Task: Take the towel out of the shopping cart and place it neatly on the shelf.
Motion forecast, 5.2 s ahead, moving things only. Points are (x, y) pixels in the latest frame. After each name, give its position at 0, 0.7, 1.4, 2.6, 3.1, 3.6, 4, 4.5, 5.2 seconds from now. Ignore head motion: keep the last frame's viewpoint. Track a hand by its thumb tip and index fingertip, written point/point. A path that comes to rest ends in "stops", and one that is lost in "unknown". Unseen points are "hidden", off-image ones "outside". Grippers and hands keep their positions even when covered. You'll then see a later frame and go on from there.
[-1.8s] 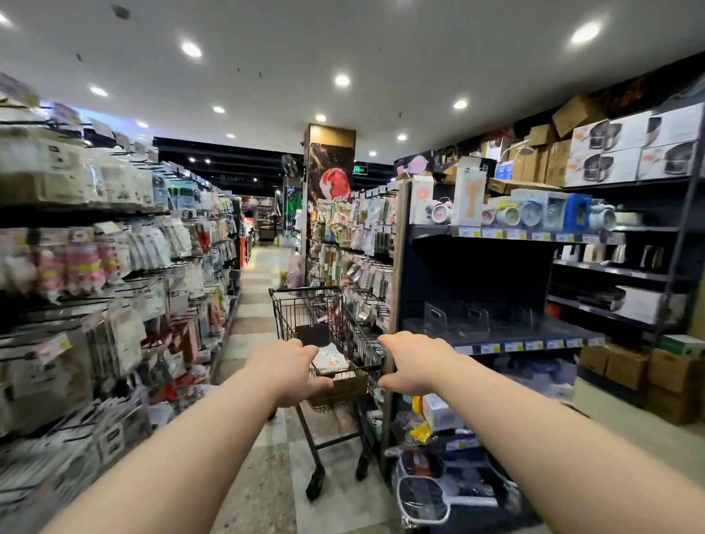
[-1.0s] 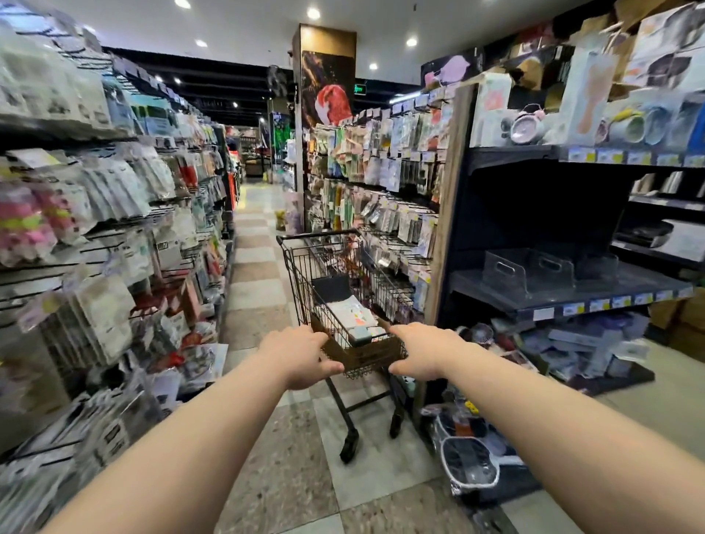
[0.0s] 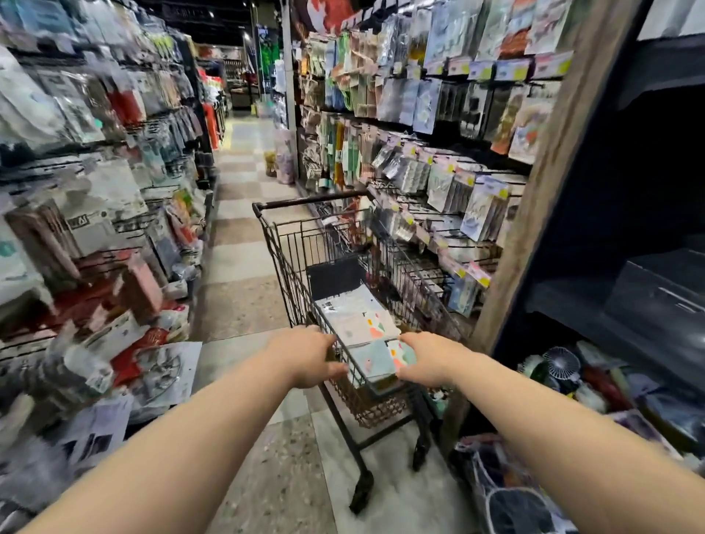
cream towels with mushroom patch: (363, 328) (363, 328) (363, 328) (358, 329) (370, 350) (370, 349) (383, 326) (408, 271) (461, 277)
peach towels: hidden hidden hidden hidden (357, 315) (357, 320) (366, 302) (387, 249) (439, 251)
left hand: (350, 364)/(335, 340) (333, 294)/(335, 282) (346, 274)/(345, 272) (356, 312)/(360, 314) (361, 313)/(362, 311) (368, 321)/(368, 321) (371, 301)/(376, 300) (390, 250)/(393, 246) (449, 242)/(457, 237)
right hand: (392, 367)/(394, 329) (367, 312)/(382, 302) (373, 291)/(384, 294) (371, 325)/(381, 335) (385, 339)/(398, 354) (382, 341)/(389, 351) (390, 322)/(398, 325) (412, 263)/(423, 270) (474, 262)/(490, 268)

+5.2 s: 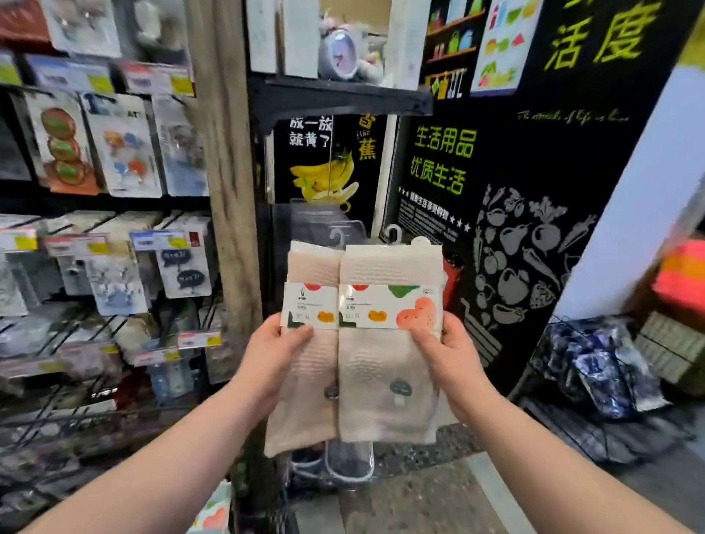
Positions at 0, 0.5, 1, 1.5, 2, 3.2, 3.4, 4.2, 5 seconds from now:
cream towels with mushroom patch: (389, 344) (543, 333) (530, 250) (505, 225) (487, 209) (363, 176) (363, 178) (354, 200) (360, 220)
peach towels: (308, 347) (434, 312) (454, 254) (448, 233) (440, 226) (320, 207) (323, 217) (306, 280) (323, 283)
left hand: (309, 329)/(312, 316) (444, 286)/(443, 275) (462, 228)/(458, 224) (464, 210)/(460, 206) (460, 203)/(460, 199) (346, 176)/(339, 175) (351, 183)/(351, 178) (333, 237)/(322, 240) (332, 220)/(334, 228)
right hand: (403, 320)/(415, 314) (565, 299)/(573, 292) (544, 225)/(550, 218) (519, 207)/(519, 204) (496, 194)/(497, 190) (358, 160)/(352, 162) (352, 163)/(344, 163) (341, 185)/(333, 184) (344, 208)/(334, 208)

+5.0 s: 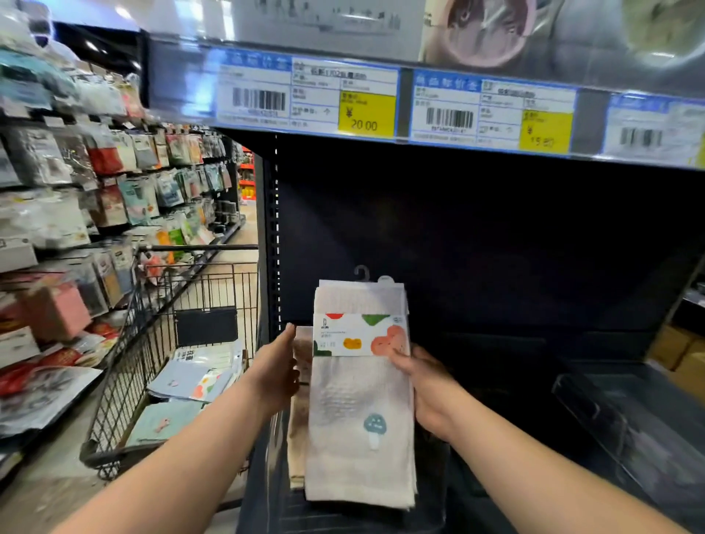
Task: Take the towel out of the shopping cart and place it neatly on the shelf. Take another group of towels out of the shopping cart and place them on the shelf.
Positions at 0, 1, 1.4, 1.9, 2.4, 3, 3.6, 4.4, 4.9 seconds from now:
cream towels with mushroom patch: (361, 394) (342, 415) (350, 413) (344, 415) (342, 414) (351, 421) (355, 438) stops
peach towels: (298, 410) (301, 436) (301, 436) (301, 436) (301, 436) (301, 436) (301, 436) hidden hidden
left hand: (294, 324)/(312, 347) (322, 360)/(304, 346) (334, 349)/(327, 327) (328, 353)/(328, 324) (324, 349)/(321, 332) (326, 340)/(312, 318) (198, 421)/(166, 381) outside (16, 388)/(15, 366)
right hand: (375, 350)/(375, 339) (349, 393)/(367, 384) (364, 388)/(382, 385) (361, 409)/(362, 400) (354, 430)/(354, 421) (361, 425)/(389, 372) (248, 400)/(253, 353) (3, 441)/(42, 405) (91, 377)/(110, 362)

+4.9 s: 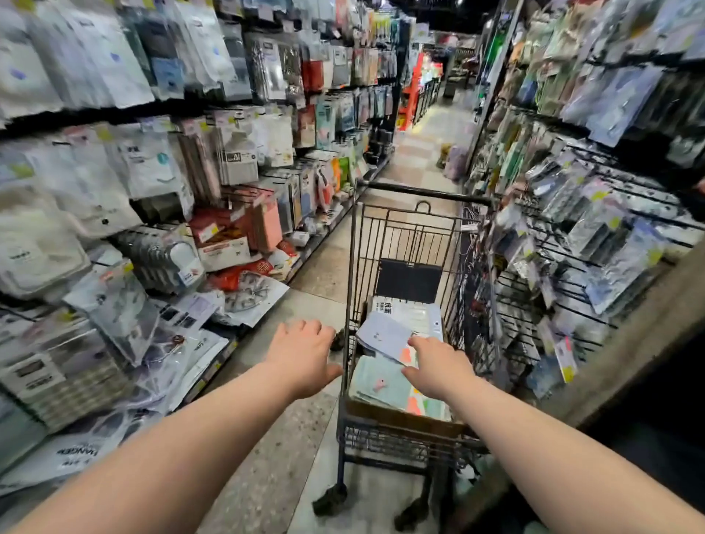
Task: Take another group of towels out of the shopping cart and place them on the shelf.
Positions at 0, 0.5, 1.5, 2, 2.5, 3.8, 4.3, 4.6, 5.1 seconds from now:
mint green towels with fish patch: (394, 389) (394, 389) (394, 389) (388, 390) (392, 382) (482, 393) outside hidden hidden
lavender blue towels with lollipop patch: (391, 337) (391, 337) (391, 337) (397, 350) (396, 345) (439, 298) (503, 444) outside hidden
left hand: (346, 363)/(332, 329) (402, 316)/(396, 297) (412, 337)/(421, 329) (410, 341)/(415, 334) (404, 336)/(407, 334) (456, 302)/(462, 293) (573, 431)/(592, 419) outside unknown
right hand: (403, 365)/(409, 345) (449, 342)/(450, 342) (400, 382)/(407, 394) (412, 396)/(413, 417) (408, 382)/(420, 398) (496, 390)/(523, 393) unknown

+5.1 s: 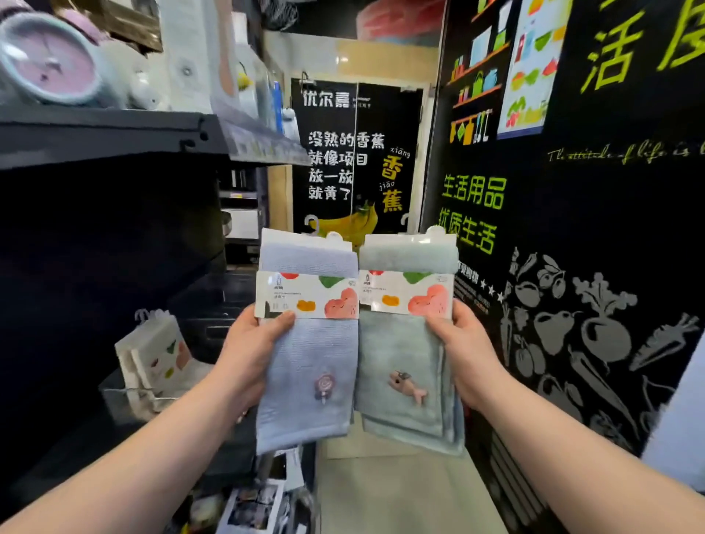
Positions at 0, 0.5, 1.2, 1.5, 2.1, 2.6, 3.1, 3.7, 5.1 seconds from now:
mint green towels with fish patch: (408, 341) (397, 286) (267, 310) (224, 337) (194, 376) (197, 378) (260, 368) (260, 368) hidden
lavender blue towels with lollipop patch: (308, 341) (294, 321) (110, 358) (61, 370) (34, 392) (66, 376) (130, 376) (156, 425) (141, 452)
left hand: (293, 313)/(292, 304) (302, 293)/(300, 288) (140, 307)/(130, 295) (103, 306)/(83, 294) (104, 306)/(104, 291) (145, 296)/(135, 284) (178, 295)/(166, 292) (174, 366)/(158, 357) (163, 384)/(148, 401)
right hand: (420, 309)/(420, 297) (396, 262)/(394, 255) (261, 282)/(250, 279) (217, 304)/(203, 310) (177, 358)/(174, 360) (178, 357)/(169, 351) (226, 337)/(207, 337) (227, 370)/(194, 341) (191, 361)/(176, 357)

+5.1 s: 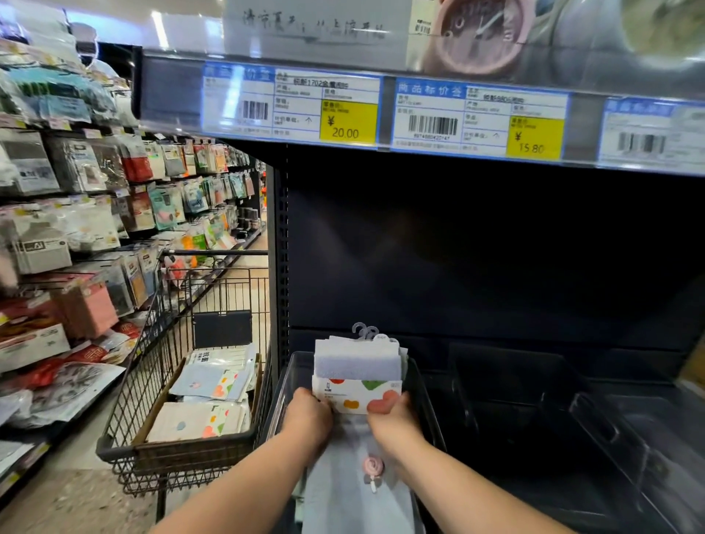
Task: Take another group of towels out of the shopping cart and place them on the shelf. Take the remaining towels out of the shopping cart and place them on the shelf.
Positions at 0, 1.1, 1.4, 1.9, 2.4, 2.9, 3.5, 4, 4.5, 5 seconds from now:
lavender blue towels with lollipop patch: (356, 438) (394, 375) (394, 375) hidden hidden hidden hidden hidden hidden hidden
cream towels with mushroom patch: (196, 422) (196, 422) (196, 422) (196, 422) (196, 422) (196, 422) (196, 422) (196, 427) (198, 420) (207, 398)
left hand: (322, 397)/(312, 397) (78, 453)/(49, 408) outside outside (94, 347)/(94, 330) (178, 351)/(188, 337) (205, 363)/(220, 355) (209, 377)/(226, 366) (217, 375)/(216, 374) (215, 361)/(219, 363)
right hand: (368, 410)/(377, 393) (137, 420)/(147, 368) outside/(28, 415) (38, 416)/(62, 385) (147, 347)/(165, 334) (199, 371)/(214, 369) (193, 398)/(204, 408) (202, 423)/(215, 438) (205, 414)/(210, 427) (209, 396)/(217, 397)

